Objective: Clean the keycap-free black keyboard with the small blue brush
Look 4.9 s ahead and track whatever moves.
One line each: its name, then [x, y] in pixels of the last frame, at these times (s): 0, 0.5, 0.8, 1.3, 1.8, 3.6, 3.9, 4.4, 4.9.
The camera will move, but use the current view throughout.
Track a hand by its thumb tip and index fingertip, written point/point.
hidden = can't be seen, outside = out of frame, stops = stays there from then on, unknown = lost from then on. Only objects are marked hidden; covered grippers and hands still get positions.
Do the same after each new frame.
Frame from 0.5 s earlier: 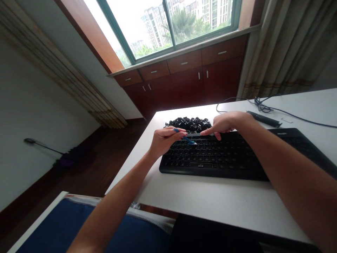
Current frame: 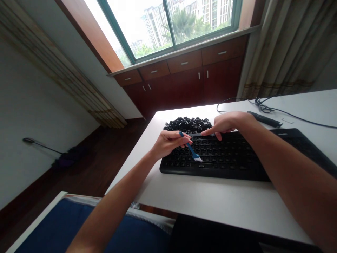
small blue brush: [191, 148] [188, 136] [194, 149] [192, 139] [200, 153] [200, 149] [197, 149] [200, 148] [200, 148]
left hand: [188, 141]/[191, 140] [187, 136]/[188, 133] [193, 147]/[195, 145] [190, 138]/[192, 135] [196, 150]/[199, 149] [197, 150]/[201, 148] [195, 146]/[197, 145] [197, 149]/[202, 146] [197, 149]/[200, 147]

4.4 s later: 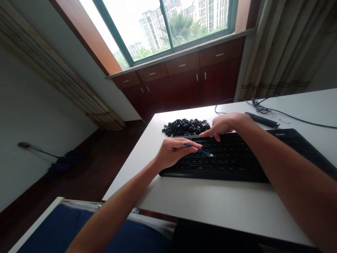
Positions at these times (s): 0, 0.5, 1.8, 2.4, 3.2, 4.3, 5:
small blue brush: [199, 150] [199, 150] [194, 145] [209, 144] [205, 143] [207, 143] [193, 129]
left hand: [196, 151]/[200, 147] [196, 151]/[199, 149] [193, 149]/[199, 141] [209, 151]/[212, 148] [208, 151]/[210, 143] [210, 154]/[209, 149] [200, 137]/[202, 136]

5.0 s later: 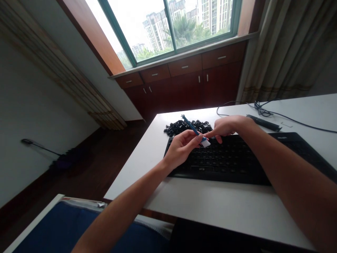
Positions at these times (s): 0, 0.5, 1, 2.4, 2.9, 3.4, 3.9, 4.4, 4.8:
small blue brush: [195, 131] [196, 130] [202, 134] [204, 137] [208, 139] [216, 143] [207, 141] [213, 150] [210, 147]
left hand: [202, 139]/[204, 137] [201, 141]/[203, 136] [205, 144]/[207, 140] [204, 151]/[207, 145] [205, 152]/[207, 146] [190, 140]/[191, 137] [173, 134]/[168, 144] stops
right hand: [203, 140]/[221, 143] [208, 128]/[213, 134] [200, 131]/[209, 134] [204, 133]/[213, 133] [210, 136]/[219, 135] [215, 141]/[227, 138] [207, 143]/[217, 139] [212, 147]/[223, 144] [209, 146]/[219, 141]

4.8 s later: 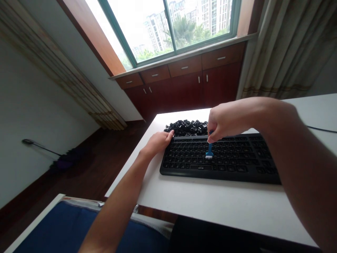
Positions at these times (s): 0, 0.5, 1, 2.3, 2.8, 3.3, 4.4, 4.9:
small blue brush: [211, 144] [211, 142] [210, 143] [197, 152] [202, 154] [208, 156] [188, 164] [181, 153]
right hand: [210, 142]/[219, 138] [213, 140]/[223, 138] [208, 145]/[219, 139] [200, 152]/[203, 146] unknown

